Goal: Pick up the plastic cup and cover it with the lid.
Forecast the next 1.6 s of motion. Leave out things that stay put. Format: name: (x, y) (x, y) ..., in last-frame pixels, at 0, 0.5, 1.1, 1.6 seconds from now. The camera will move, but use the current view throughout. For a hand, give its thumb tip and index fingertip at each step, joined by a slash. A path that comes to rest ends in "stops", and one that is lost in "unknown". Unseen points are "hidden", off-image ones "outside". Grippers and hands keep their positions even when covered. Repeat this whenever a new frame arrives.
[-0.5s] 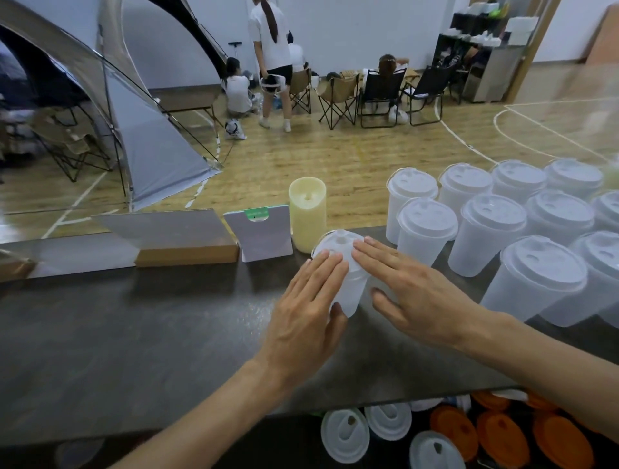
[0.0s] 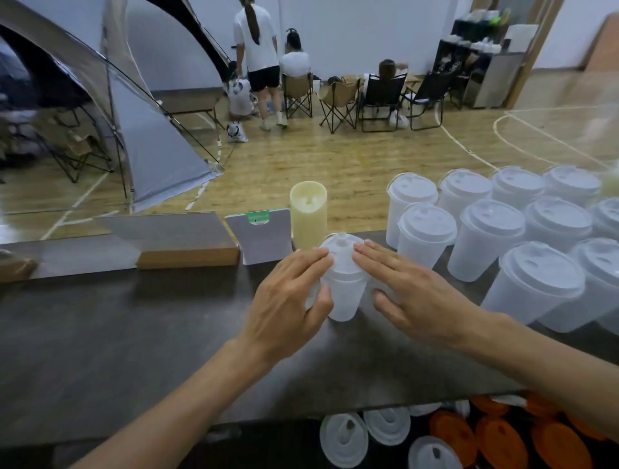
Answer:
translucent plastic cup with white lid: (343, 275) (347, 276) (361, 278) (457, 293)
left hand: (324, 280)/(331, 255) (342, 251)/(344, 230) (374, 286)/(363, 239) (480, 305)/(447, 253)
right hand: (367, 289)/(351, 247) (369, 290)/(352, 246) (377, 289)/(369, 255) (484, 297)/(470, 270)

